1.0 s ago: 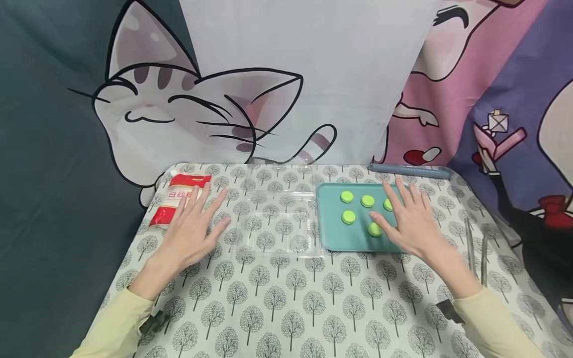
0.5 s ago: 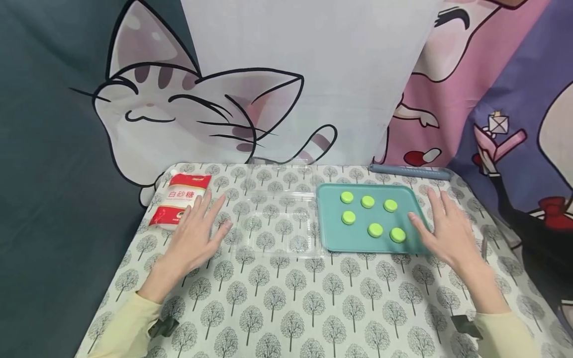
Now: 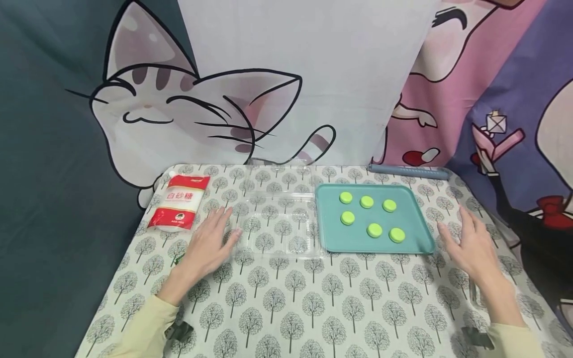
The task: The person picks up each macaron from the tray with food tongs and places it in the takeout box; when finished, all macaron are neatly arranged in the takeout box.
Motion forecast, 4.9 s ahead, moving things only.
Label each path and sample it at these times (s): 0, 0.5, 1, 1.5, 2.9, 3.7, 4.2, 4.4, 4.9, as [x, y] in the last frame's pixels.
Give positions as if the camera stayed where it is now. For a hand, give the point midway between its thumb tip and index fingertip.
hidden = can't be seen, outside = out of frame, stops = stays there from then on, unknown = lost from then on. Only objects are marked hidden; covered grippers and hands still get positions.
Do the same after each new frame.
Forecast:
metal food tongs: [478, 255] [478, 255] [475, 259] [479, 251] [438, 246] [431, 255] [428, 247] [424, 239] [402, 220]
green macaron: [397, 235] [397, 235] [397, 235] [397, 235] [397, 235] [397, 235] [398, 225] [396, 218] [375, 201]
right hand: [456, 215] [483, 249] [480, 271] [485, 270] [452, 261] [447, 272] [444, 265] [442, 258] [423, 238]

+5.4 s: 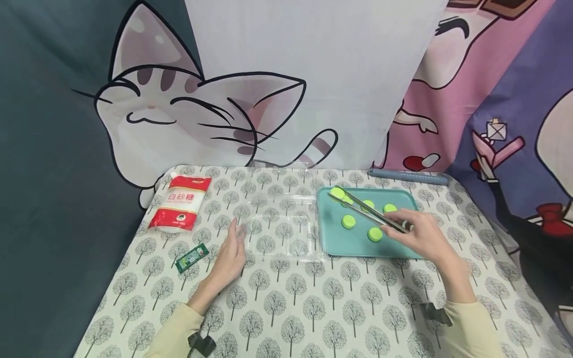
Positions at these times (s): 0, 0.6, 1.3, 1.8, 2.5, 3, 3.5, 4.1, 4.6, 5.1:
metal food tongs: [369, 211] [313, 209] [284, 219] [283, 219] [313, 210] [352, 213] [386, 222] [407, 244] [408, 252] [408, 245]
green macaron: [337, 193] [284, 200] [260, 218] stops
green macaron: [375, 235] [375, 235] [375, 235] [375, 235] [375, 235] [375, 235] [375, 235] [375, 235] [376, 233] [377, 223]
right hand: [385, 225] [327, 220] [299, 224] [297, 225] [328, 221] [367, 226] [402, 237] [424, 260] stops

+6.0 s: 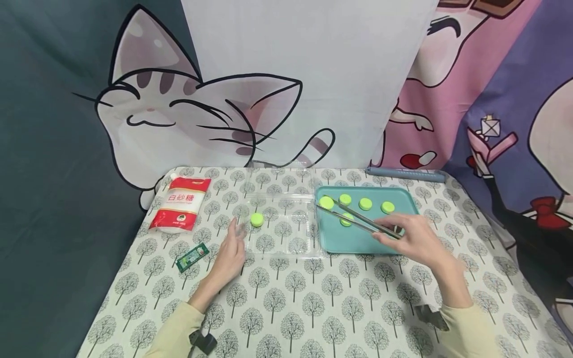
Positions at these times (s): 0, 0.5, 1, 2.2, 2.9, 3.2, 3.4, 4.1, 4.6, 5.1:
metal food tongs: [358, 220] [324, 216] [299, 221] [320, 212] [358, 212] [371, 219] [377, 224] [377, 235] [383, 228] [374, 221]
green macaron: [326, 203] [292, 205] [273, 215] stops
green macaron: [346, 220] [346, 220] [346, 220] [346, 220] [346, 220] [346, 220] [346, 220] [347, 219] [351, 210] [340, 200]
right hand: [376, 233] [337, 227] [314, 229] [337, 223] [373, 224] [387, 232] [392, 237] [393, 247] [398, 242] [389, 234]

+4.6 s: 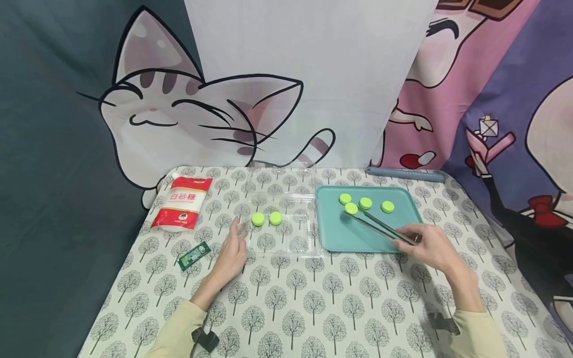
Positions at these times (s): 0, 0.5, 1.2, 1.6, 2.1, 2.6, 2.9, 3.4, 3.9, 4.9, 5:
metal food tongs: [382, 227] [374, 219] [337, 216] [319, 220] [315, 221] [322, 219] [338, 213] [366, 209] [393, 213] [407, 222] [407, 222]
green macaron: [351, 209] [340, 198] [304, 203] [291, 213] [291, 217] stops
right hand: [397, 240] [389, 232] [351, 226] [336, 229] [331, 232] [338, 227] [352, 224] [379, 221] [405, 226] [421, 235] [420, 235]

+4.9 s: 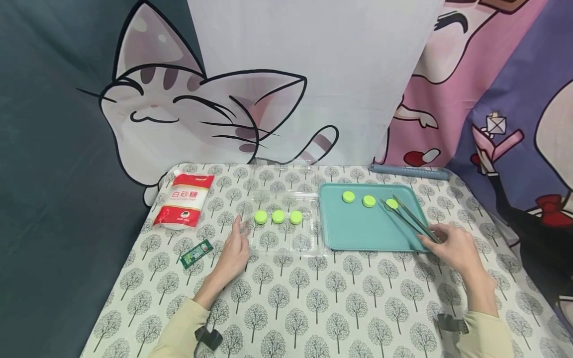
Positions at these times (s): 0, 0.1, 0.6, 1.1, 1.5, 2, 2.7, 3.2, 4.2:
metal food tongs: [411, 221] [411, 220] [412, 223] [407, 215] [391, 214] [364, 218] [335, 221] [331, 221] [336, 215]
green macaron: [391, 204] [391, 204] [391, 204] [382, 194] [363, 192] [333, 200] [309, 214] [307, 217] [307, 219]
right hand: [425, 234] [424, 234] [425, 235] [420, 229] [404, 227] [378, 230] [350, 229] [344, 230] [350, 223]

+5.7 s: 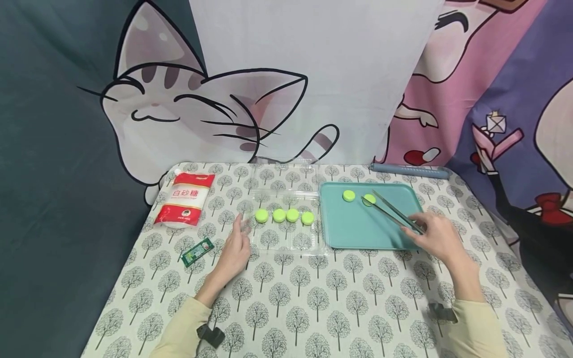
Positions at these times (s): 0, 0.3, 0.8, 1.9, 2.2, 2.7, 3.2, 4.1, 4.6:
metal food tongs: [395, 214] [395, 217] [393, 216] [355, 211] [335, 216] [308, 224] [291, 233] [304, 221] [334, 205]
green macaron: [369, 200] [369, 200] [368, 196] [322, 190] [302, 198] [275, 213] [260, 228] stops
right hand: [407, 225] [408, 228] [408, 227] [369, 223] [349, 226] [322, 233] [305, 239] [317, 231] [346, 219]

